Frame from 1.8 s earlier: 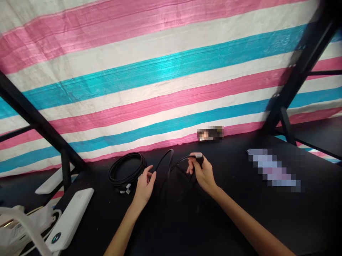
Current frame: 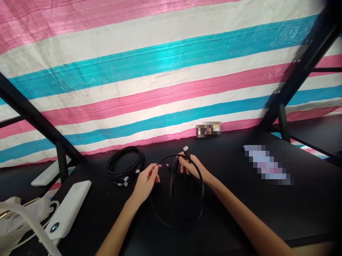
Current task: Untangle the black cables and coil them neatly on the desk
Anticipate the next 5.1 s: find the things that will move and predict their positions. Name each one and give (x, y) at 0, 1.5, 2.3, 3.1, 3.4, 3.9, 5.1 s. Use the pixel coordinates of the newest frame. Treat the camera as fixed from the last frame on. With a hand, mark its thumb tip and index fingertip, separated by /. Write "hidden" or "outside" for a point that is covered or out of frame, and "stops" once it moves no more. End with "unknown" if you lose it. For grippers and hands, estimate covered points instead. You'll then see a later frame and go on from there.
black HDMI cable: (177, 186) (176, 183) (176, 182) (165, 168) (164, 169) (166, 169) (168, 169)
left hand: (157, 167)/(161, 165) (158, 167)/(162, 166) (156, 168)/(163, 167) (134, 158)/(139, 158) (146, 161)/(145, 151) (153, 163)/(145, 151) (169, 181)/(170, 170)
right hand: (177, 157)/(177, 161) (181, 152)/(176, 152) (178, 159)/(181, 159) (185, 149)/(184, 145) (181, 155)/(179, 148) (177, 161)/(178, 154) (174, 162)/(177, 169)

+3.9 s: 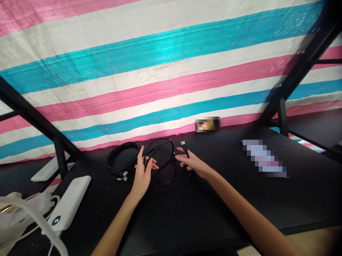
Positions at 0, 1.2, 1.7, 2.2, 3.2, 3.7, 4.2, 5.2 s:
black HDMI cable: (165, 164) (166, 164) (158, 164) (160, 155) (173, 158) (173, 158) (167, 176) (193, 253)
left hand: (151, 158)/(144, 146) (168, 175)/(169, 165) (129, 160)/(134, 163) (70, 166)/(85, 166) (122, 167)/(123, 162) (104, 167)/(100, 164) (98, 182)/(80, 174) (147, 203)/(159, 209)
right hand: (176, 156)/(176, 149) (172, 156)/(175, 164) (184, 144)/(175, 150) (229, 123)/(220, 128) (267, 121)/(241, 127) (216, 152)/(212, 156) (225, 180)/(218, 181) (290, 216)/(255, 198)

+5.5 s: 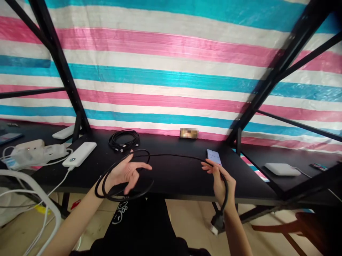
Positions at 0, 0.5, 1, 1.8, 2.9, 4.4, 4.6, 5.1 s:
black HDMI cable: (147, 171) (171, 171) (154, 169) (158, 167) (163, 171) (154, 165) (149, 162) (150, 169)
left hand: (135, 155)/(147, 171) (87, 142)/(84, 147) (117, 143)/(124, 145) (154, 172)/(158, 160) (148, 169)/(143, 146) (132, 153)/(133, 142) (126, 155)/(127, 153) (135, 152)/(141, 150)
right hand: (214, 164)/(207, 160) (292, 177)/(275, 173) (242, 162)/(237, 172) (156, 151)/(158, 139) (185, 154)/(180, 161) (166, 156)/(165, 156) (162, 157)/(163, 154) (156, 157)/(151, 151)

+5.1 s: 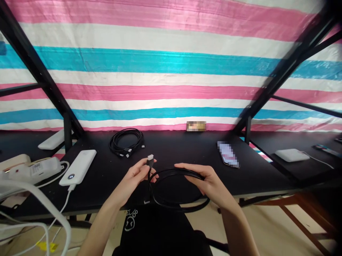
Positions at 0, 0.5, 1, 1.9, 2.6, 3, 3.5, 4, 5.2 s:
black HDMI cable: (177, 188) (175, 171) (169, 149) (165, 149) (167, 148) (166, 148) (165, 150) (166, 150) (167, 155)
left hand: (152, 165)/(156, 160) (174, 169)/(163, 170) (158, 150)/(157, 160) (158, 146)/(153, 155) (159, 146)/(154, 154) (159, 146)/(152, 153) stops
right hand: (183, 173)/(174, 165) (178, 167)/(173, 156) (185, 143)/(186, 159) (177, 137)/(173, 137) (178, 135)/(174, 138) (178, 135)/(173, 138) (178, 137)/(173, 140) (179, 137)/(174, 139) (172, 140)/(170, 139)

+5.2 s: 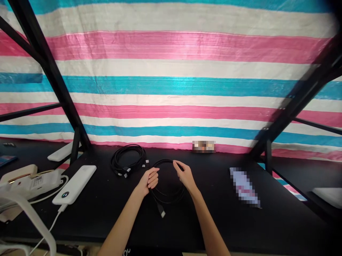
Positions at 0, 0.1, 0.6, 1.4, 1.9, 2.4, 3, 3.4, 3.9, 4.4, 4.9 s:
black HDMI cable: (166, 181) (165, 180) (164, 172) (170, 166) (171, 166) (168, 169) (165, 168) (169, 167) (165, 168) (167, 170) (166, 179)
left hand: (158, 169)/(148, 178) (157, 167)/(148, 177) (155, 167)/(148, 181) (164, 170)/(163, 178) (164, 171)/(160, 181) (167, 173)/(162, 188) (163, 170)/(160, 183) (163, 169)/(162, 179) (163, 171)/(160, 184) (170, 179)/(170, 186) (171, 187)/(175, 191)
right hand: (173, 163)/(171, 162) (172, 163)/(171, 161) (176, 162)/(175, 166) (181, 163)/(185, 175) (183, 162)/(186, 173) (179, 163)/(178, 167) (175, 165)/(174, 166) (179, 162)/(180, 163) (175, 167)/(175, 164) (180, 167)/(176, 164) (176, 172)/(173, 171)

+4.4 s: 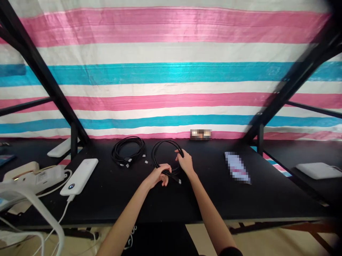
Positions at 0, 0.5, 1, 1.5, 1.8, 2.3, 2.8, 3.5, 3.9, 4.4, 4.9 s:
black HDMI cable: (167, 158) (166, 166) (169, 177) (169, 177) (169, 177) (169, 175) (168, 180) (168, 180) (168, 179) (168, 180) (168, 175)
left hand: (170, 166)/(171, 172) (172, 172)/(175, 175) (193, 207)/(212, 219) outside outside (172, 192)/(173, 190) (162, 159)/(162, 159) (163, 159)/(165, 157) (162, 159)/(164, 156) (163, 158)/(165, 157) (161, 155)/(160, 154)
right hand: (179, 154)/(175, 152) (175, 159)/(173, 158) (200, 169)/(195, 162) (213, 246)/(209, 238) (198, 251)/(194, 247) (178, 168)/(178, 161) (167, 158)/(170, 161) (169, 160)/(165, 156) (169, 159)/(166, 156) (168, 159)/(166, 158) (171, 155)/(167, 156)

